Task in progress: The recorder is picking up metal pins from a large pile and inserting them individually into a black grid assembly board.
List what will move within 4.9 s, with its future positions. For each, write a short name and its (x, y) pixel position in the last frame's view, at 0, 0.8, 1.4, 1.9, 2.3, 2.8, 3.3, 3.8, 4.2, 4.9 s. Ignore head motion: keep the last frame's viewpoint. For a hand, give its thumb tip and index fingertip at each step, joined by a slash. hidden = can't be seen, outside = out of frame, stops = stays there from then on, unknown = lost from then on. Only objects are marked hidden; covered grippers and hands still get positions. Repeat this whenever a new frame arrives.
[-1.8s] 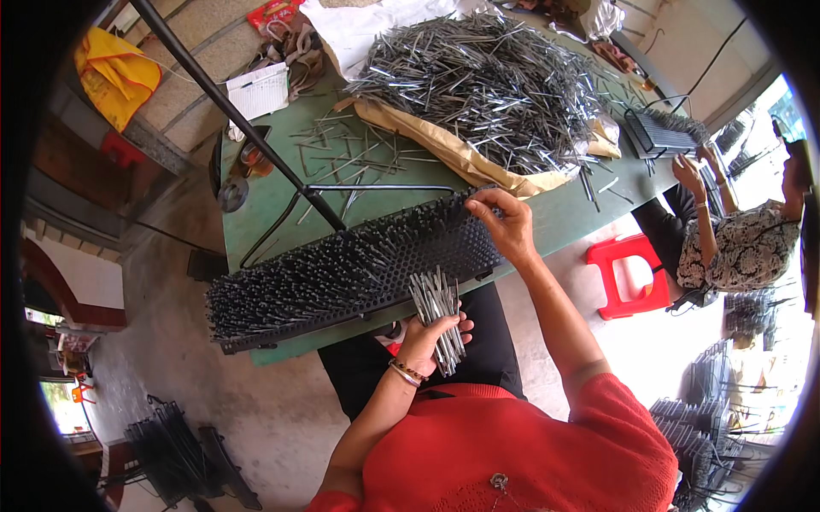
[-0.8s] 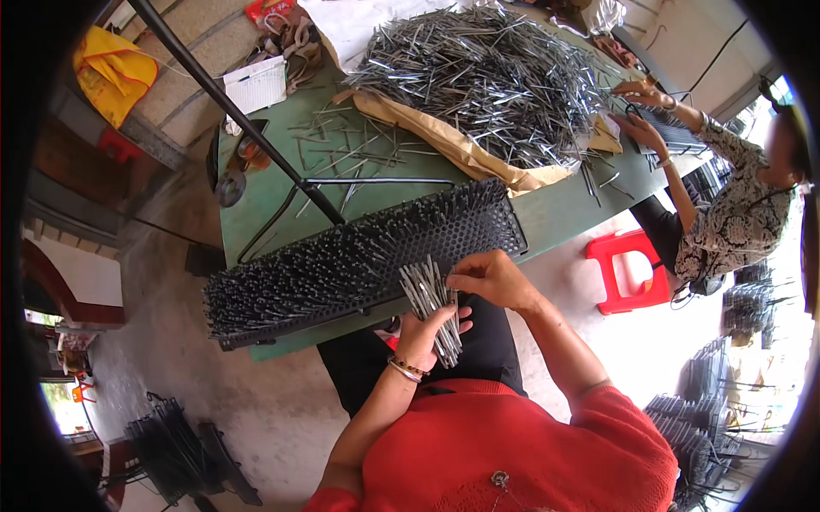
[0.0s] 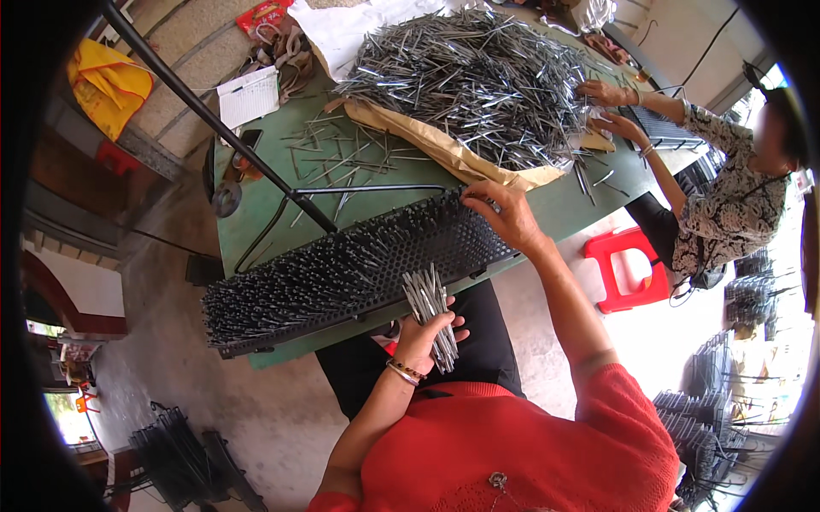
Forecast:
bundle of metal pins: (432, 315) (434, 316) (440, 317) (442, 314) (441, 315) (444, 315) (441, 315) (440, 312) (448, 317) (449, 317)
left hand: (450, 316)/(447, 300) (452, 316)/(451, 298) (461, 323)/(461, 300) (460, 317)/(462, 298) (460, 319)/(462, 299) (462, 320)/(464, 299) (458, 319)/(462, 299) (456, 319)/(463, 303) (464, 322)/(469, 305) (465, 324)/(471, 306)
right hand: (472, 203)/(471, 193) (465, 217)/(460, 204) (452, 266)/(450, 271) (500, 189)/(499, 186) (489, 198)/(492, 189) (480, 210)/(474, 196) (475, 211)/(473, 197) (460, 256)/(466, 253) (464, 263)/(463, 271) (502, 184)/(500, 176)

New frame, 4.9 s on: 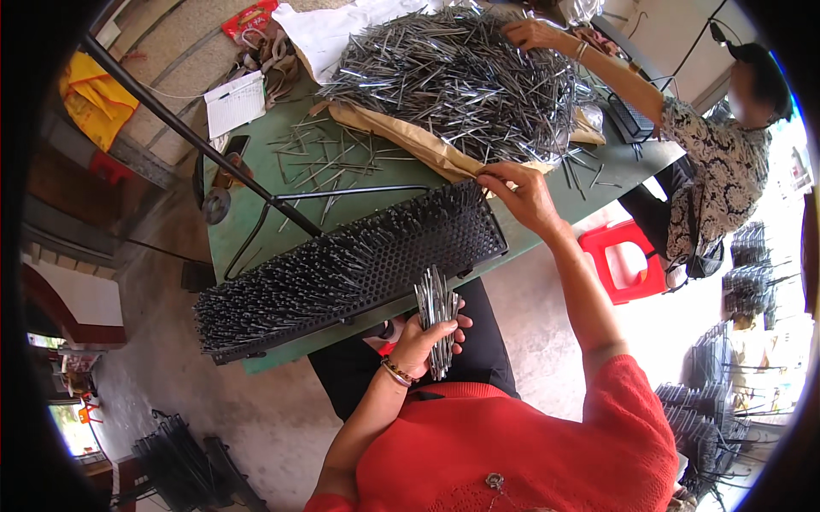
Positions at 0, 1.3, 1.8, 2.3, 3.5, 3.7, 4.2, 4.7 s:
right hand: (486, 182)/(484, 173) (486, 189)/(484, 181) (489, 184)/(488, 177) (487, 190)/(485, 182) (475, 200)/(472, 190) (477, 199)/(475, 187) (482, 192)/(480, 178) (474, 202)/(472, 191)

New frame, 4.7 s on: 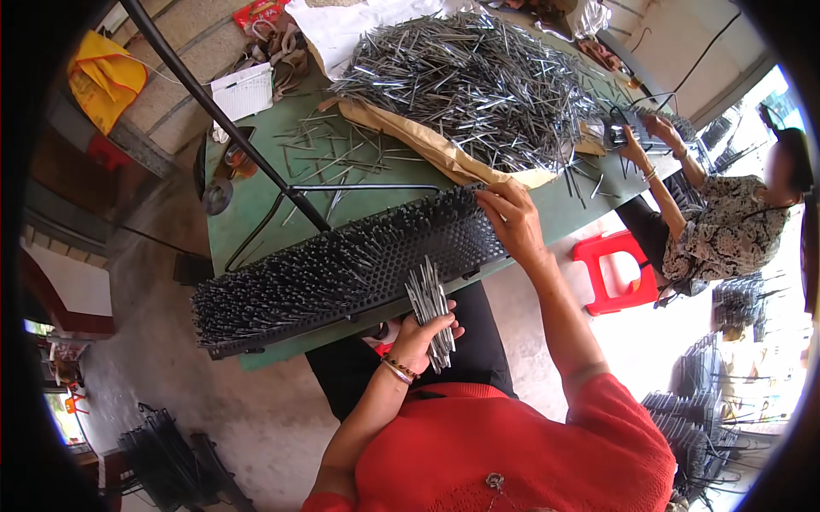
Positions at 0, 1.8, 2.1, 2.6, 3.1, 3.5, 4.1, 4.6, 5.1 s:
bundle of metal pins: (432, 311) (418, 322) stops
left hand: (449, 317)/(450, 304) (436, 324)/(444, 312) (436, 324)/(444, 311) (436, 323)/(445, 311) (436, 324)/(444, 311) (436, 323)/(444, 312) (436, 323)/(444, 312) (434, 322)/(441, 307) (441, 326)/(449, 308)
right hand: (484, 205)/(483, 194) (400, 220)/(399, 211) (399, 222)/(398, 211) (401, 222)/(404, 210) (405, 224)/(405, 210) (399, 236)/(398, 225) (395, 242)/(385, 226) (414, 228)/(408, 212) (428, 256)/(428, 253)

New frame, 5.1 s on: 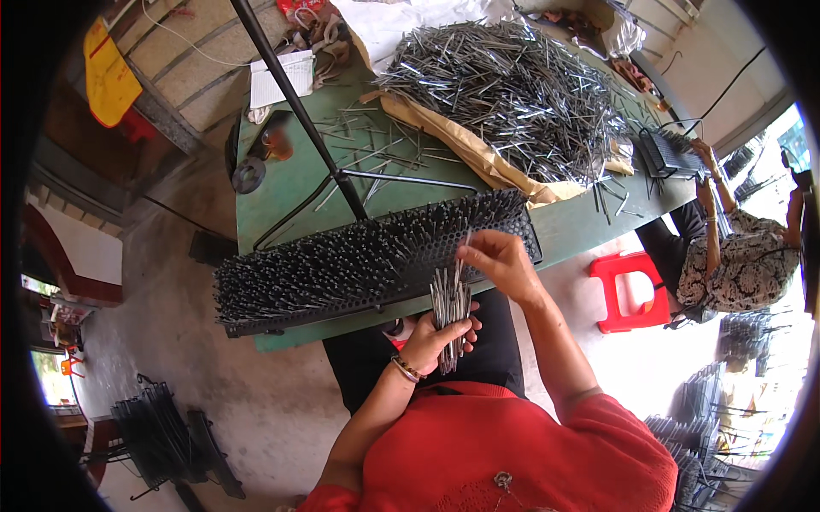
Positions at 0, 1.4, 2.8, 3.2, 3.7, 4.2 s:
right hand: (462, 255)/(461, 252) (454, 236)/(442, 218) (470, 215)/(475, 207) (455, 224)/(460, 215) (456, 228)/(458, 213) (462, 232)/(462, 220)

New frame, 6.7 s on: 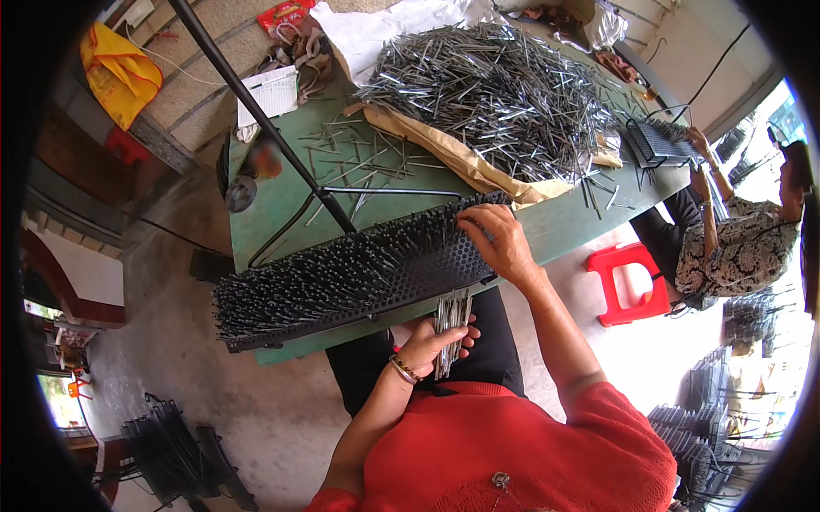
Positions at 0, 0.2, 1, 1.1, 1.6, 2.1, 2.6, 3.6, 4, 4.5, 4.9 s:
left hand: (463, 330)/(471, 320) (464, 330)/(471, 320) (460, 324)/(469, 312) (459, 322)/(468, 309) (459, 325)/(467, 307) (460, 325)/(468, 311) (461, 324)/(470, 313) (461, 309)/(467, 300) (461, 314)/(465, 305) stops
right hand: (466, 226)/(464, 217) (468, 225)/(466, 216) (471, 219)/(469, 207) (472, 216)/(469, 206) (467, 228)/(464, 212) (465, 231)/(464, 217) (463, 237)/(455, 223) (462, 279)/(462, 280) (462, 286)/(461, 285) (489, 212)/(490, 204) (482, 212)/(482, 203)

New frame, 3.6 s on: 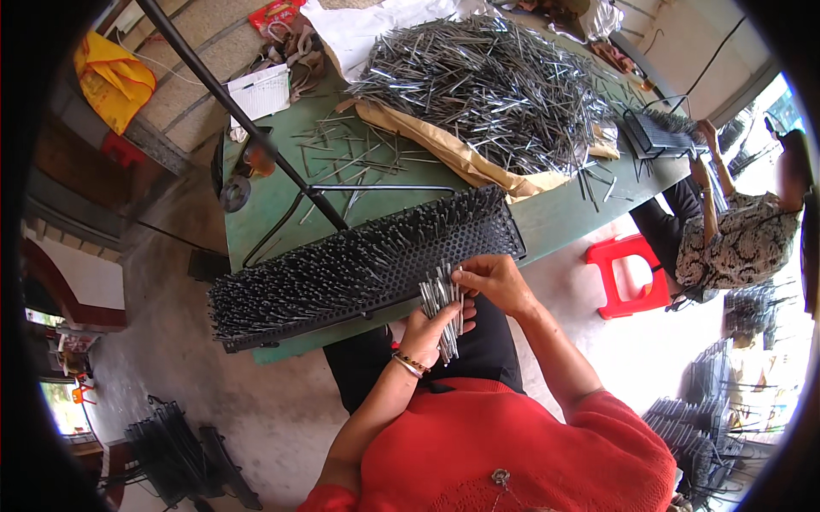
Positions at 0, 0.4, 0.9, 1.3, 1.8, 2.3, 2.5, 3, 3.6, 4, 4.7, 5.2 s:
bundle of metal pins: (443, 310) (443, 313) (440, 314) (439, 314) (439, 315) (431, 319) stops
thin metal pin: hidden hidden hidden hidden hidden (450, 284) (434, 255) hidden hidden hidden hidden hidden
left hand: (456, 305)/(463, 295) (457, 310)/(460, 300) (453, 305)/(460, 298) (452, 310)/(457, 301) (451, 311)/(456, 300) (444, 310)/(450, 298) stops
right hand: (457, 275)/(458, 276) (457, 282)/(456, 280) (482, 206)/(483, 197) (476, 206)/(476, 197) (468, 226)/(468, 211) (446, 261)/(446, 261) (440, 228)/(436, 227) (409, 231)/(408, 221) (408, 252)/(396, 238) (425, 250)/(423, 239) (438, 228)/(438, 214) (429, 227)/(430, 215)

